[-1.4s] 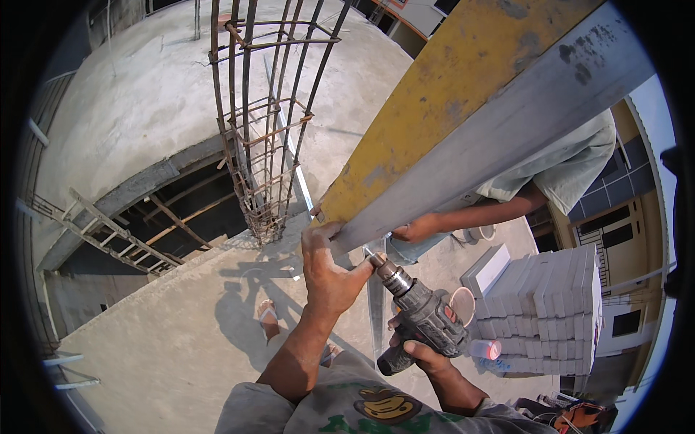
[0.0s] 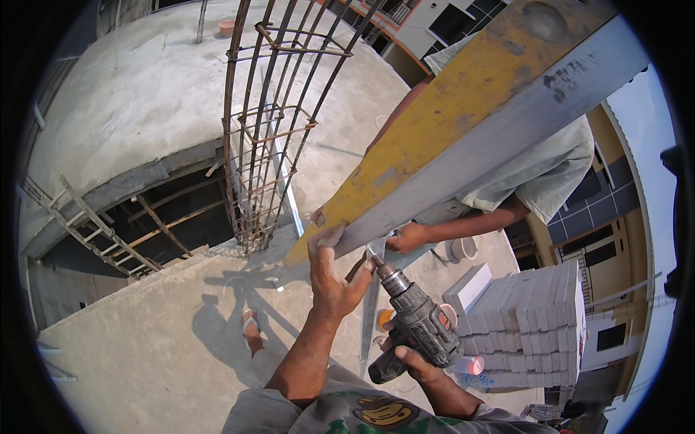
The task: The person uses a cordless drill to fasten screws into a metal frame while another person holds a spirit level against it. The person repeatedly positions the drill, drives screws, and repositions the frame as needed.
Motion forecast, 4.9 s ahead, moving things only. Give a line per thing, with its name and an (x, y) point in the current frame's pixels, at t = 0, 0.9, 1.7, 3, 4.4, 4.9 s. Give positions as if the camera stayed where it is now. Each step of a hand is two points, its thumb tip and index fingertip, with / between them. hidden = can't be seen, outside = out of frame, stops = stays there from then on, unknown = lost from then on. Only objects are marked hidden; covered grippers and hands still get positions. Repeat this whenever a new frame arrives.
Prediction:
cordless drill: (421, 323) (420, 326) (417, 330) (419, 325) (410, 332) (405, 334)
yellow spirit level: (429, 125) (455, 118) (450, 127) (442, 117) (385, 130) (376, 129)
long grey metal post: (472, 157) (528, 139) (528, 136) (527, 121) (452, 152) (449, 154)
left hand: (369, 261)/(340, 226) (366, 252)/(344, 228) (367, 253)/(339, 233) (363, 247)/(339, 229) (353, 250)/(328, 225) (354, 250)/(324, 226)
right hand: (397, 351)/(398, 317) (393, 342)/(399, 310) (388, 345)/(395, 314) (388, 338)/(392, 311) (376, 355)/(375, 335) (377, 346)/(376, 333)

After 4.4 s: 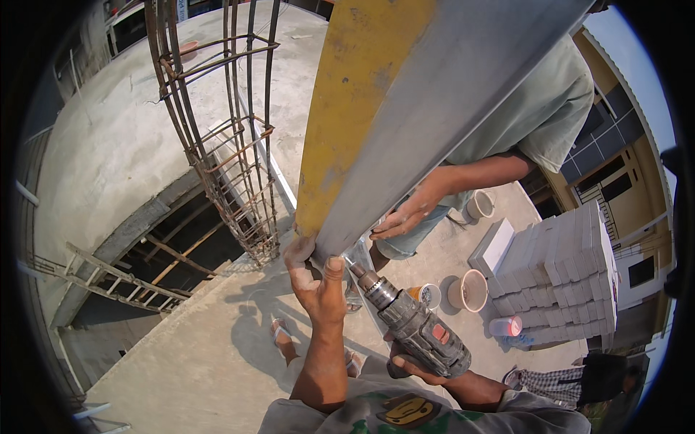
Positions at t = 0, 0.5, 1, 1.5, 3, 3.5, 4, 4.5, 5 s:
yellow spirit level: (345, 114) (336, 117) (334, 117) (338, 122) (342, 116) (343, 114) (341, 114) (355, 118) (369, 80)
long grey metal post: (429, 119) (426, 123) (425, 118) (423, 121) (428, 118) (428, 116) (429, 114) (449, 123) (460, 78)
right hand: (389, 363)/(386, 341) (391, 351)/(389, 336) (394, 340)/(391, 333) (401, 347)/(389, 333) (387, 365)/(404, 331) (389, 360)/(393, 336) (398, 342)/(392, 329) (400, 340)/(400, 312) (417, 337)/(420, 298)

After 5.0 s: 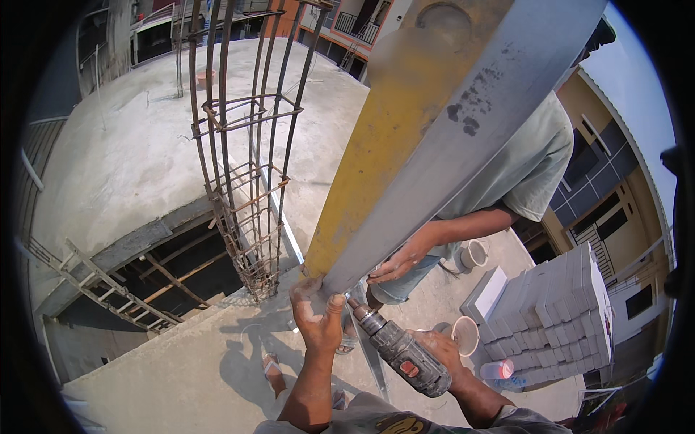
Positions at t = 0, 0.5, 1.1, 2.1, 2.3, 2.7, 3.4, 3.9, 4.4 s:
cordless drill: (406, 356) (429, 383) (383, 413) (407, 366) (405, 355) stops
yellow spirit level: (375, 146) (411, 154) (425, 166) (392, 154) (378, 148) (371, 144) (388, 143) (403, 149) (405, 152)
long grey metal post: (451, 146) (484, 159) (495, 185) (435, 186) (422, 178) (419, 160) (450, 156) (474, 159) (481, 158)
right hand: (405, 368)/(408, 334) (415, 407)/(420, 387) outside/(382, 419) (385, 394)/(396, 374) (388, 381)/(399, 361) (397, 375)/(405, 342) (390, 376)/(398, 338) (392, 375)/(401, 337) (398, 370)/(405, 333)

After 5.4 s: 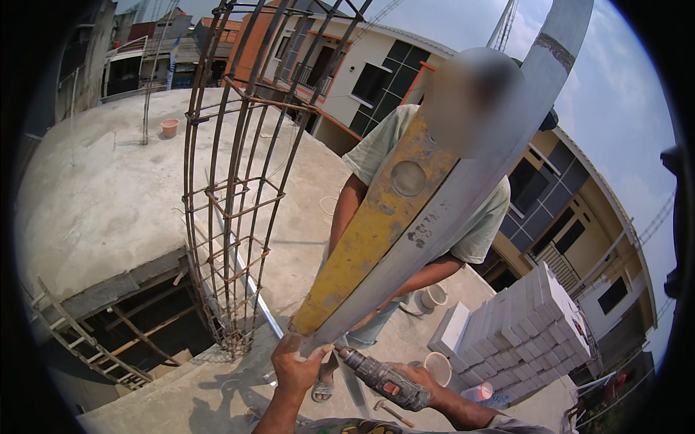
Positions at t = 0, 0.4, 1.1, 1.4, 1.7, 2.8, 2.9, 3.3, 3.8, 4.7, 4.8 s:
yellow spirit level: (369, 230) (382, 228) (390, 242) (389, 242) (384, 239) (381, 232) (382, 233) (382, 233) (382, 233) (380, 241) (378, 242)
long grey metal post: (434, 222) (453, 225) (454, 251) (452, 252) (450, 240) (447, 232) (447, 232) (446, 232) (446, 233) (437, 250) (437, 248)
left hand: (331, 347)/(311, 336) (332, 349)/(309, 334) (331, 353)/(311, 333) (331, 353)/(309, 336) (329, 352)/(311, 328) (334, 350)/(311, 338) (334, 350)/(310, 337) (331, 350)/(310, 333) (333, 349)/(309, 337) (309, 351)/(291, 340) (299, 350)/(283, 340)
right hand: (387, 396)/(383, 365) (389, 395)/(384, 366) (388, 396)/(390, 373) (388, 395)/(387, 371) (378, 405)/(383, 377) (374, 407)/(374, 387) (374, 408)/(374, 387) (373, 408)/(372, 387) (375, 408)/(374, 389) (376, 410)/(378, 382) (376, 411)/(379, 381)

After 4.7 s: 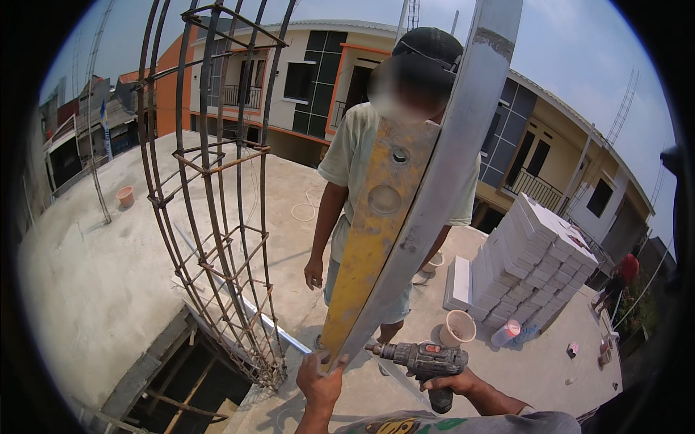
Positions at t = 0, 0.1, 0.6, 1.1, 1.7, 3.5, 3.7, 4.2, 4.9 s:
yellow spirit level: (367, 239) (366, 240) (368, 241) (366, 235) (344, 237) (256, 226) (265, 228) (264, 227) (263, 222)
long grey metal post: (421, 228) (421, 226) (420, 229) (418, 226) (383, 247) (300, 219) (309, 219) (310, 223) (306, 217)
left hand: (345, 360)/(326, 357) (336, 362)/(318, 359) (321, 364)/(307, 363) (342, 361)/(324, 358) (341, 351)/(303, 330) (350, 315)/(353, 326) (357, 316)/(366, 329) (348, 307)/(350, 311) (346, 311)/(347, 309)
right hand: (425, 387)/(415, 362) (425, 387)/(416, 361) (424, 384)/(415, 358) (421, 377)/(419, 354) (422, 377)/(416, 357) (421, 377)/(413, 359) (422, 375)/(414, 355) (423, 371)/(418, 350) (425, 382)/(412, 362)

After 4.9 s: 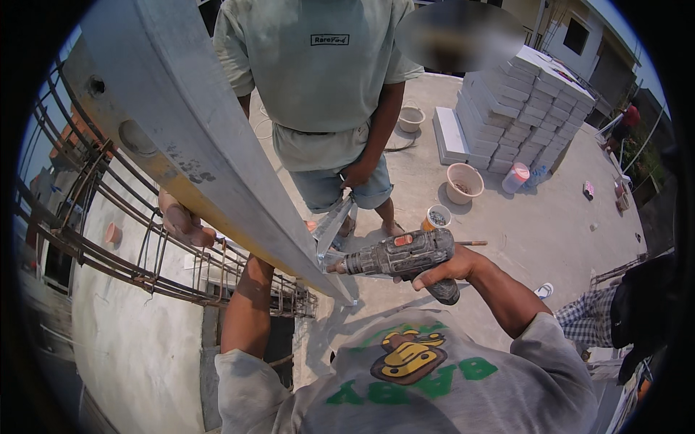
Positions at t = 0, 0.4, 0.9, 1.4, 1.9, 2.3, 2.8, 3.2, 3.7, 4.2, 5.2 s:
cordless drill: (408, 254) (411, 251) (412, 252) (414, 248) (415, 248) (416, 246) (423, 248) (417, 240) (419, 239) (418, 243) (463, 265)
yellow spirit level: (179, 187) (185, 185) (247, 168) (280, 145) (288, 142) (290, 142) (300, 139) (300, 137) (308, 136) (302, 138) (239, 168)
long grey metal post: (217, 152) (231, 154) (291, 132) (332, 100) (347, 100) (348, 95) (359, 91) (361, 93) (370, 95) (358, 100) (277, 132)
left hand: (307, 225)/(311, 221) (312, 219)/(316, 217) (321, 231)/(327, 227) (326, 238)/(334, 233) (329, 238)/(338, 234) (330, 240)/(339, 234) (279, 222)/(304, 227) (266, 239)/(295, 234) (264, 250)/(293, 248) (273, 259)/(285, 246) (285, 243)/(267, 209)
right hand: (416, 289)/(396, 263) (417, 286)/(395, 256) (420, 286)/(397, 250) (423, 279)/(399, 250) (425, 277)/(402, 248) (426, 277)/(401, 247) (433, 278)/(410, 248) (428, 279)/(404, 236) (429, 279)/(403, 234) (424, 281)/(401, 240) (464, 297)/(453, 262)

